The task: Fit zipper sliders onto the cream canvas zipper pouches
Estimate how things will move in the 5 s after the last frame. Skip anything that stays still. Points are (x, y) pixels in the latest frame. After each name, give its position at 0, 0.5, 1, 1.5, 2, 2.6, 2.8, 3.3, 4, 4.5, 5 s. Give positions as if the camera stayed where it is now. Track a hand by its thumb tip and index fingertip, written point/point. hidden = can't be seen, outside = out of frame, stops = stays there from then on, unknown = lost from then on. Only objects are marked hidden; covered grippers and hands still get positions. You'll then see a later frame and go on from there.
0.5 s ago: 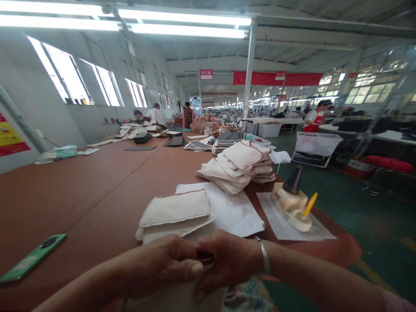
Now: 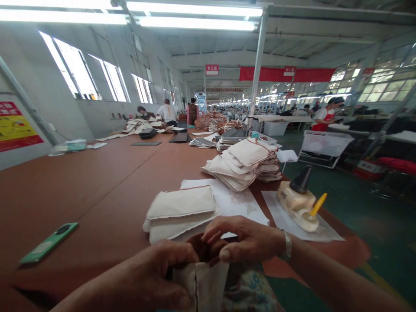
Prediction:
cream canvas zipper pouch: (198, 286) (203, 294) (212, 291) (216, 299) (213, 295) (220, 309) outside outside (227, 308) (228, 295) (230, 297)
left hand: (189, 309)/(194, 286) (210, 282)/(196, 283) (204, 272)/(197, 280) (209, 271)/(198, 283) (215, 266)/(203, 280) (219, 287)/(208, 294) (216, 289)/(213, 300) (214, 300)/(200, 311) (214, 283)/(205, 295) (204, 276)/(202, 284) (195, 281)/(209, 272)
right hand: (221, 270)/(210, 252) (210, 272)/(216, 277) (208, 272)/(217, 274) (217, 272)/(224, 280) (217, 269)/(222, 275) (224, 281)/(219, 289) (227, 304)/(226, 307) (239, 269)/(228, 269) (229, 291)/(225, 295) (225, 264)/(220, 275) (221, 266)/(218, 279)

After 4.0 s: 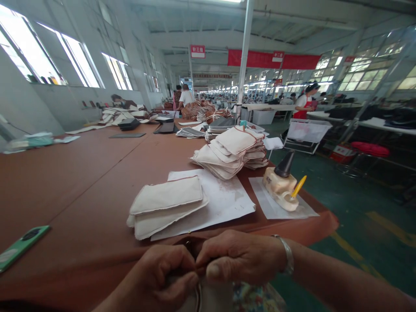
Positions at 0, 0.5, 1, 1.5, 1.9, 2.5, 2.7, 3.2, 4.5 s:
cream canvas zipper pouch: (207, 296) (209, 284) (212, 285) (213, 287) (215, 289) (209, 293) (209, 296) (216, 294) (189, 153)
left hand: (195, 274)/(186, 287) (183, 269)/(181, 278) (174, 275)/(191, 263) (188, 262)/(187, 277) (194, 272)/(197, 283) (193, 249)/(192, 277) (200, 259)/(181, 295) (199, 296)/(190, 289) unknown
right hand: (207, 282)/(205, 285) (205, 255)/(201, 265) (201, 258)/(200, 269) (209, 266)/(210, 277) (209, 267)/(211, 278) (214, 274)/(213, 283) (216, 279)/(215, 285) (214, 276)/(216, 276) (222, 135)/(223, 138)

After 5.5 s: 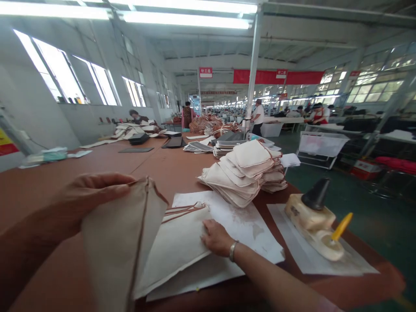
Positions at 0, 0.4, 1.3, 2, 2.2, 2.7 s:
cream canvas zipper pouch: (124, 247) outside outside outside outside outside
left hand: (126, 187)/(134, 189) outside outside outside outside outside
right hand: (200, 236)/(200, 228) (188, 302)/(170, 292) outside outside outside outside

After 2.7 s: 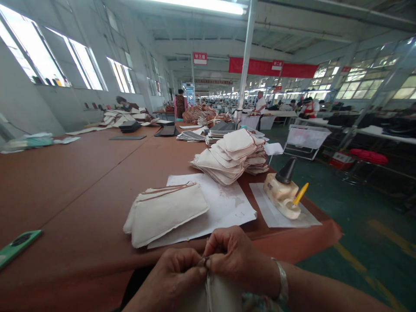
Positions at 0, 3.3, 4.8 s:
cream canvas zipper pouch: (214, 296) (218, 305) (222, 297)
right hand: (212, 264)/(206, 263) (225, 287)/(229, 293) (223, 276)/(218, 276)

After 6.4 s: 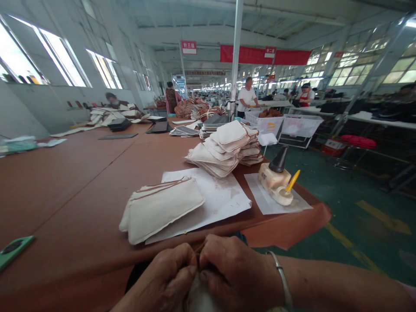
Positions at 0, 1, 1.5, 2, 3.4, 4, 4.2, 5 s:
cream canvas zipper pouch: (202, 296) (215, 294) (223, 299) (216, 301) (211, 287) (217, 289) (219, 289) (182, 293)
right hand: (209, 279)/(209, 277) (216, 265)/(218, 270) (212, 258)/(221, 277) (217, 284)/(224, 286) (214, 258)/(224, 262) (216, 276)/(216, 277) (218, 262)/(218, 269) (193, 283)/(203, 270)

